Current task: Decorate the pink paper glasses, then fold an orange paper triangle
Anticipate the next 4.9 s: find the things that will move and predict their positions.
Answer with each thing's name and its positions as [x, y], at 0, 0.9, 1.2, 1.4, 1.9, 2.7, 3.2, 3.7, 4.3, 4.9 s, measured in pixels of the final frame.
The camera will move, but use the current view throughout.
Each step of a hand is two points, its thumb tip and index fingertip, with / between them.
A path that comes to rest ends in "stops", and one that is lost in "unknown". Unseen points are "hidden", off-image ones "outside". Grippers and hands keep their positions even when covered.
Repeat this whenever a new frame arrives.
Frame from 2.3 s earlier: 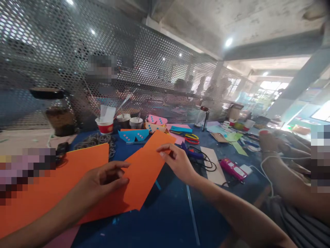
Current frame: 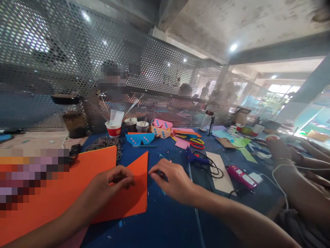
orange paper triangle: [130, 196] [128, 196] [128, 185] [125, 177] [126, 167] [141, 173] [144, 175] [150, 176] [149, 173] [144, 157]
left hand: [134, 176]/[130, 183] [125, 176]/[129, 156] [125, 164]/[126, 154] [123, 157]/[122, 153] [121, 153]/[116, 153] [127, 162]/[121, 167] [127, 160]/[120, 170] [130, 164]/[120, 173] [128, 164]/[123, 170] [122, 156]/[119, 162]
right hand: [153, 175]/[149, 176] [153, 175]/[150, 178] [151, 173]/[150, 166] [146, 179]/[148, 171] [151, 165]/[156, 168] [163, 150]/[165, 159] [163, 150]/[166, 159] [166, 147]/[169, 156] [165, 148]/[167, 155] [156, 161]/[159, 159]

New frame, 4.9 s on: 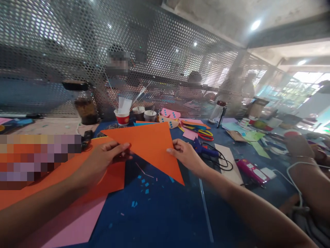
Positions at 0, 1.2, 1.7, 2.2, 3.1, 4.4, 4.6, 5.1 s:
orange paper triangle: [152, 145] [144, 133] [146, 132] [148, 130] [150, 131] [151, 163] [151, 164] [153, 166]
left hand: [131, 143]/[128, 149] [124, 136]/[123, 141] [122, 133]/[120, 138] [119, 132]/[120, 137] [119, 132]/[115, 134] [120, 173]/[119, 170] [122, 177]/[123, 171] [134, 183]/[133, 186]
right hand: [164, 150]/[167, 148] [165, 151]/[167, 147] [166, 150]/[170, 147] [173, 145]/[173, 145] [176, 141]/[174, 133] [165, 175]/[164, 175] [164, 177]/[166, 177] [165, 177]/[168, 178]

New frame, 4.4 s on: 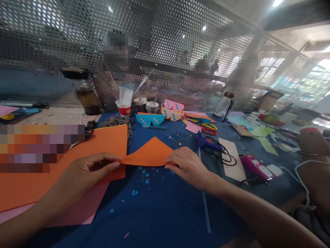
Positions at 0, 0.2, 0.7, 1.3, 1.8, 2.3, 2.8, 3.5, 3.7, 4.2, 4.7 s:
left hand: [120, 163]/[120, 160] [121, 167]/[123, 161] [134, 173]/[134, 175] [135, 170]/[131, 175] [135, 170]/[130, 174] [145, 170]/[144, 174] [145, 167]/[140, 172] [141, 167]/[138, 171] [141, 166]/[137, 171] [141, 167]/[135, 170] [136, 166]/[133, 169]
right hand: [165, 167]/[164, 166] [164, 168]/[166, 169] [165, 169]/[168, 169] [167, 168]/[171, 169] [167, 166]/[172, 168] [167, 166]/[171, 168] [168, 165]/[173, 168] stops

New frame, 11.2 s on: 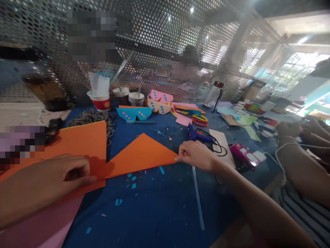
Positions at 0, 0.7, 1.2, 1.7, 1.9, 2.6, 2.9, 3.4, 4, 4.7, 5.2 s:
right hand: [175, 158]/[182, 159] [180, 158]/[183, 158] [183, 159]/[182, 157] [185, 157]/[179, 162] [186, 157]/[179, 162] [174, 159]/[179, 161] [177, 161]/[173, 162] [167, 164]/[169, 162] [156, 166]/[160, 166] [150, 164]/[159, 166] [146, 166]/[156, 166]

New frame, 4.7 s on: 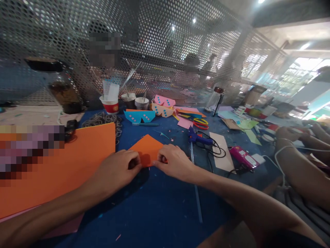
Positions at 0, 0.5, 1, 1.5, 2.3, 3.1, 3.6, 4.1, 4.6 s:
right hand: [153, 162]/[162, 164] [150, 164]/[159, 164] [156, 163]/[159, 163] [160, 162]/[163, 163] [168, 162]/[169, 162] [170, 162]/[171, 163] [171, 161]/[173, 163] [164, 163]/[172, 163] [170, 161]/[173, 163]

